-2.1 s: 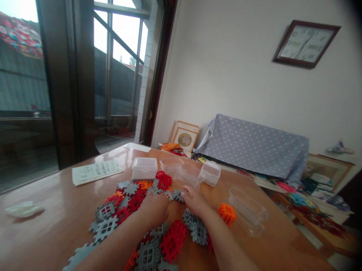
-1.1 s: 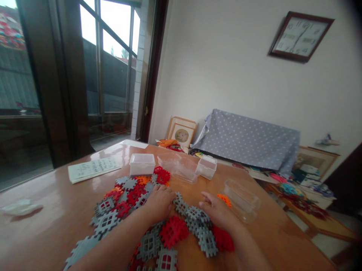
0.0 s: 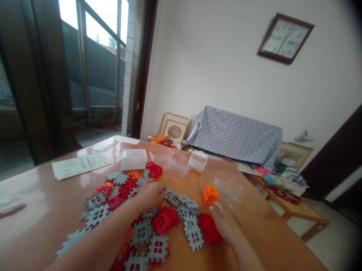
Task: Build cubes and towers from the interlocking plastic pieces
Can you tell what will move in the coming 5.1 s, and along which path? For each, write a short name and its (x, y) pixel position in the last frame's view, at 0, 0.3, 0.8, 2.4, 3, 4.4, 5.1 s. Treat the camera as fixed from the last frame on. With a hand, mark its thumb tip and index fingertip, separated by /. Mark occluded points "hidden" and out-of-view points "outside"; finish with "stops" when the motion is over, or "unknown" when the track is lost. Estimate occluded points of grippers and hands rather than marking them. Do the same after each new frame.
gray square interlocking piece: hidden hidden hidden (191, 204) (192, 198) (186, 195) (173, 191)
left hand: (163, 193)/(165, 194) (165, 187)/(168, 185) (173, 199)/(178, 190) (163, 204)/(170, 193) (170, 207)/(171, 194) (175, 201)/(180, 186) (169, 198)/(170, 187)
right hand: (212, 206)/(209, 204) (202, 207)/(203, 201) (202, 202)/(198, 199) (193, 206)/(191, 203) (196, 201)/(195, 194) (194, 203)/(198, 185) (195, 200)/(204, 183)

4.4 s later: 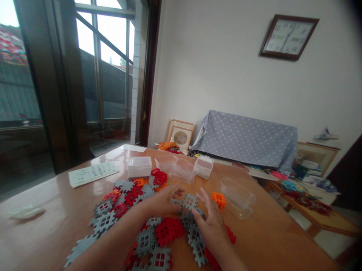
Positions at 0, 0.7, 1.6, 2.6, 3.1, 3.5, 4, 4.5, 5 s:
gray square interlocking piece: (189, 202) (176, 197) (175, 203) (176, 204) (176, 204) (176, 204) hidden hidden hidden
gray square interlocking piece: hidden hidden hidden (195, 212) (197, 213) (193, 203) (187, 202) (188, 201) (186, 199)
left hand: (179, 208)/(183, 193) (172, 206)/(174, 193) (174, 217)/(170, 203) (174, 216)/(171, 204) (175, 201)/(174, 191) (182, 196)/(183, 189) (186, 198)/(188, 197) (186, 200)/(186, 197) (186, 209)/(186, 196)
right hand: (198, 211)/(202, 191) (199, 208)/(207, 189) (200, 208)/(206, 193) (204, 208)/(205, 198) (196, 215)/(198, 210) (196, 212)/(199, 195) (193, 215)/(196, 197) (196, 211)/(195, 206) (196, 211)/(196, 205)

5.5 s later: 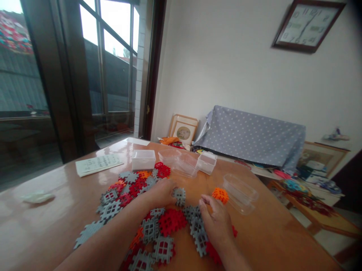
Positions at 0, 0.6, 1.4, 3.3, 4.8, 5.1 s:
right hand: (203, 202)/(201, 198) (202, 202)/(200, 199) (201, 204)/(199, 200) (190, 182)/(186, 186) (208, 184)/(204, 184) (209, 195)/(205, 195)

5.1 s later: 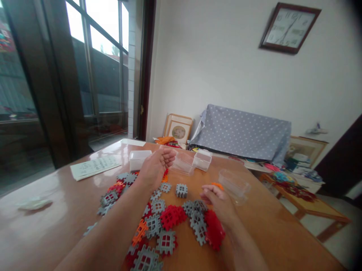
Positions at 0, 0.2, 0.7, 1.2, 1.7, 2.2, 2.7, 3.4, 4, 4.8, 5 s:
gray square interlocking piece: (199, 205) (199, 205) (199, 205) (200, 204) (203, 192) (188, 189) (187, 192) (187, 192) (183, 193) (184, 193) (186, 193)
left hand: (165, 148)/(171, 153) (166, 149)/(169, 153) (177, 206)/(179, 203) (181, 220)/(181, 210) (187, 200)/(186, 199) (189, 186)/(189, 189) (188, 189)/(189, 190) (181, 199)/(187, 190) (170, 199)/(174, 201) (178, 198)/(183, 190) (181, 200)/(186, 189)
right hand: (206, 190)/(203, 189) (210, 191)/(207, 191) (203, 196)/(200, 195) (202, 208)/(202, 198) (202, 200)/(203, 184) (190, 201)/(195, 181) (191, 203)/(192, 183) (190, 200)/(193, 184) (194, 201)/(189, 194) (192, 199)/(187, 196) (193, 195)/(188, 193)

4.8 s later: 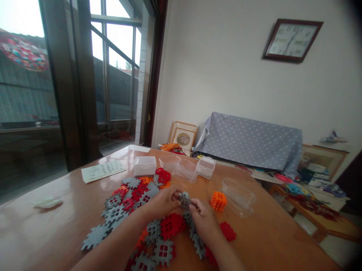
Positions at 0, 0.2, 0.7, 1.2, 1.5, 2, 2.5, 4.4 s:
left hand: (178, 205)/(184, 197) (181, 207)/(186, 196) (185, 208)/(188, 195) (191, 199)/(187, 190) (190, 204)/(189, 188) (182, 208)/(188, 196) (181, 200)/(186, 193) (186, 224)/(194, 217)
right hand: (192, 206)/(188, 203) (193, 202)/(189, 200) (197, 200)/(191, 196) (192, 207)/(198, 188) (192, 208)/(193, 191) (193, 207)/(193, 191) (202, 199)/(203, 189) (198, 237)/(193, 212)

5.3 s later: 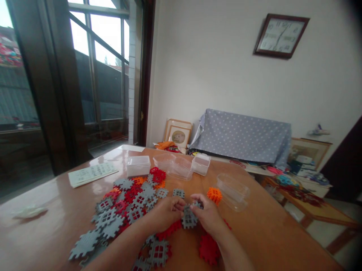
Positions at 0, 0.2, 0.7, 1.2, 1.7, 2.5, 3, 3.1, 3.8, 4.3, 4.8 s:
gray square interlocking piece: (196, 206) (196, 212) (190, 207) (184, 194) (184, 195) (179, 189) stops
left hand: (182, 216)/(186, 209) (184, 217)/(187, 211) (186, 206)/(185, 202) (180, 195)/(177, 193) (181, 196)/(179, 194) (176, 198)/(176, 186) (176, 196)/(177, 188) (176, 196)/(178, 190) (177, 201)/(181, 197) (172, 197)/(175, 191) (173, 203)/(178, 199)
right hand: (193, 206)/(192, 198) (198, 201)/(196, 196) (196, 195)/(195, 191) (195, 195)/(191, 193) (194, 196)/(191, 201) (196, 195)/(193, 199) (201, 194)/(199, 197) (202, 194)/(199, 197) (202, 193)/(199, 197) (193, 204)/(195, 198) (189, 226)/(187, 206)

